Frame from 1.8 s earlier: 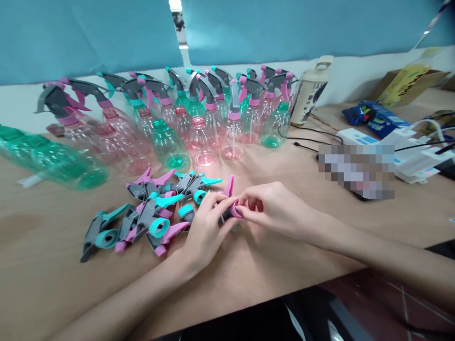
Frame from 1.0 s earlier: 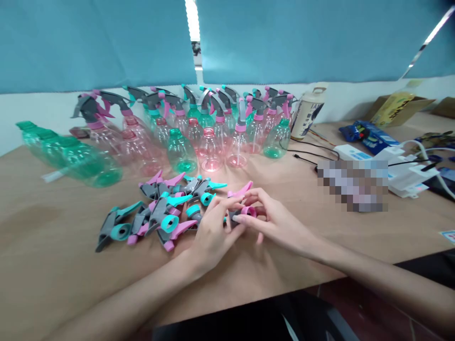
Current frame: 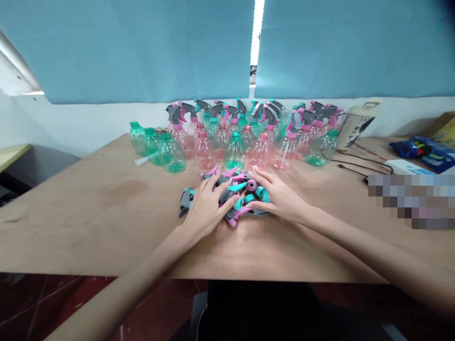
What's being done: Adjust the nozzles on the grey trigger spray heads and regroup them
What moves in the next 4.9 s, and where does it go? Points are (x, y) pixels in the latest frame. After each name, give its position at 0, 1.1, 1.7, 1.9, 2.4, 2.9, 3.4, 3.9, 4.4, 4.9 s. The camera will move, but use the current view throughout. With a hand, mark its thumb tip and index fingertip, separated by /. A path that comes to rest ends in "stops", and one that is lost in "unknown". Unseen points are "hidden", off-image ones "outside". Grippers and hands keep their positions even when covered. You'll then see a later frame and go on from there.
grey spray head with teal collar and trigger: hidden hidden (267, 185) (282, 184) (267, 191) (273, 199) stops
left hand: (236, 196)/(233, 180) (250, 192)/(248, 189) (272, 173)/(261, 175) (273, 179)/(267, 171) (268, 197)/(269, 184) (273, 203)/(277, 194) (270, 202)/(277, 195) (272, 203)/(276, 199) (272, 201)/(276, 199) (269, 201)/(274, 202)
right hand: (249, 205)/(248, 173) (248, 220)/(243, 182) (275, 194)/(270, 182) (282, 190)/(282, 180) (278, 209)/(267, 182) (278, 204)/(273, 191) (274, 206)/(269, 193) (278, 207)/(271, 190) (278, 208)/(269, 193) (279, 209)/(271, 196)

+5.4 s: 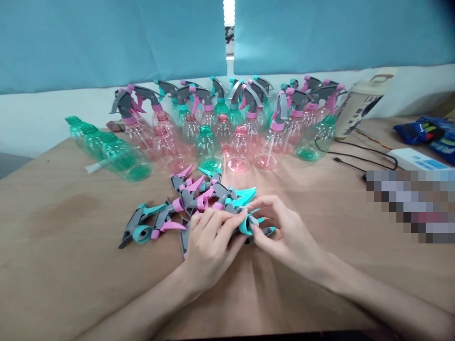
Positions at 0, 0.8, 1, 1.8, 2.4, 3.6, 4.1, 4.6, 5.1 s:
grey spray head with teal collar and trigger: (243, 224) (244, 224) (245, 226) (242, 228) (241, 228) (247, 234) (242, 243) (260, 253) (292, 246)
left hand: (243, 226)/(246, 218) (248, 228)/(245, 214) (251, 231)/(246, 216) (248, 233)/(246, 215) (249, 231)/(247, 215) (253, 240)/(253, 213) (245, 240)/(244, 225) (270, 250)/(262, 228) (294, 244)/(287, 227)
right hand: (253, 229)/(249, 213) (258, 221)/(253, 222) (257, 224)/(251, 224) (258, 230)/(254, 215) (255, 229)/(250, 215) (261, 232)/(256, 233) (258, 263)/(253, 226) (256, 260)/(262, 231) (293, 259)/(304, 257)

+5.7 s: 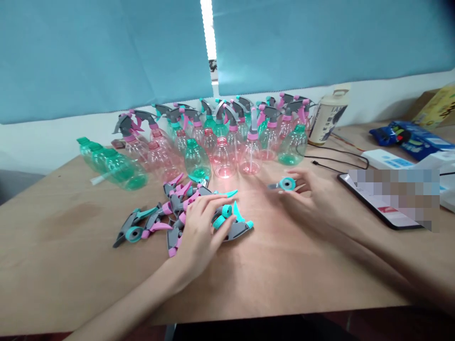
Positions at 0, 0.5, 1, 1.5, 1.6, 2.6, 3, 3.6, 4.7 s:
grey spray head with teal collar and trigger: (285, 185) (304, 180) stops
grey spray head with teal collar and trigger: (237, 227) (237, 227) (232, 225) (228, 219) (227, 218) (230, 228) (229, 229) stops
left hand: (231, 215)/(233, 202) (222, 223)/(216, 222) (223, 224)/(228, 222) (226, 224)/(230, 215) (224, 223)/(229, 215) (234, 235)/(227, 211) (235, 236)/(228, 210) (237, 238)/(227, 216) (240, 236)/(230, 228)
right hand: (282, 193)/(284, 177) (297, 200)/(298, 190) (239, 238)/(232, 209) (239, 232)/(233, 214) (239, 234)/(234, 213) (241, 234)/(240, 219) (240, 235)/(239, 218) (240, 233)/(240, 220) (244, 227)/(252, 216)

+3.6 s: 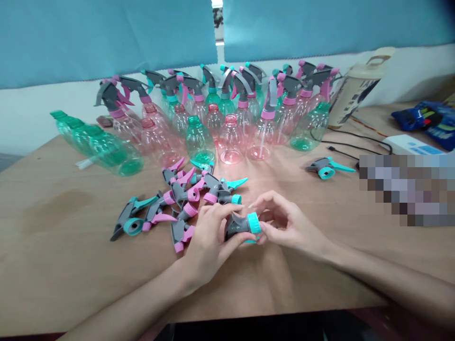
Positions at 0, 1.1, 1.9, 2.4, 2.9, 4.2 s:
grey spray head with teal collar and trigger: (243, 225) (244, 226) (244, 226) (249, 229) (250, 226) (250, 238)
left hand: (253, 235)/(241, 210) (255, 232)/(244, 224) (254, 235)/(245, 224) (256, 233)/(256, 211) (254, 236)/(255, 218) (265, 248)/(265, 228)
right hand: (255, 228)/(254, 213) (260, 222)/(270, 210) (264, 224)/(265, 212) (272, 228)/(265, 224) (284, 196)/(286, 191) (261, 236)/(262, 241)

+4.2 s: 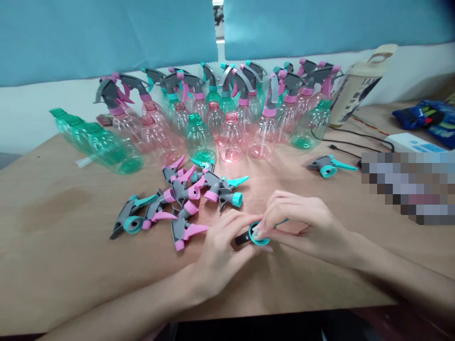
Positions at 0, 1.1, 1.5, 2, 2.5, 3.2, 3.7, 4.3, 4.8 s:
grey spray head with teal collar and trigger: (251, 236) (247, 229) (249, 229) (245, 225) (244, 232) (247, 233) (246, 225) (243, 231) (328, 202)
left hand: (266, 246)/(267, 226) (252, 234)/(265, 210) (254, 235)/(269, 211) (254, 231)/(263, 197) (253, 236)/(262, 216) (254, 240)/(254, 211) (252, 234)/(255, 209) (255, 233)/(249, 213) (220, 205)/(222, 199)
right hand: (263, 234)/(264, 238) (267, 224)/(260, 223) (269, 226)/(268, 231) (263, 224)/(264, 229) (260, 229)/(254, 229) (266, 229)/(259, 232) (270, 243)/(264, 233) (242, 243)/(242, 214) (323, 211)/(325, 196)

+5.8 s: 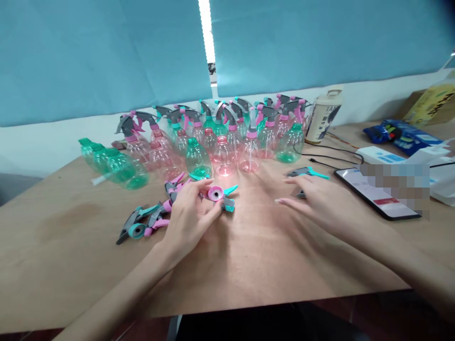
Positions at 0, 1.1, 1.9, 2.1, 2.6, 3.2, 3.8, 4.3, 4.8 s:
grey spray head with pink collar and trigger: (212, 194) (231, 211) (225, 212) (226, 215) (228, 216) (231, 217) (232, 221) (231, 219) (231, 216)
left hand: (218, 201)/(214, 184) (233, 219)/(240, 202) (231, 217)/(233, 205) (232, 219)/(234, 206) (233, 220)/(236, 204) (233, 221)/(239, 205) (234, 225)/(242, 215) (238, 226)/(243, 211) (234, 223)/(240, 207)
right hand: (279, 202)/(283, 186) (239, 218)/(241, 209) (236, 228)/(232, 210) (233, 236)/(231, 212) (233, 238)/(231, 211) (238, 233)/(235, 216) (235, 237)/(237, 230) (233, 230)/(239, 234) (237, 218)/(238, 225)

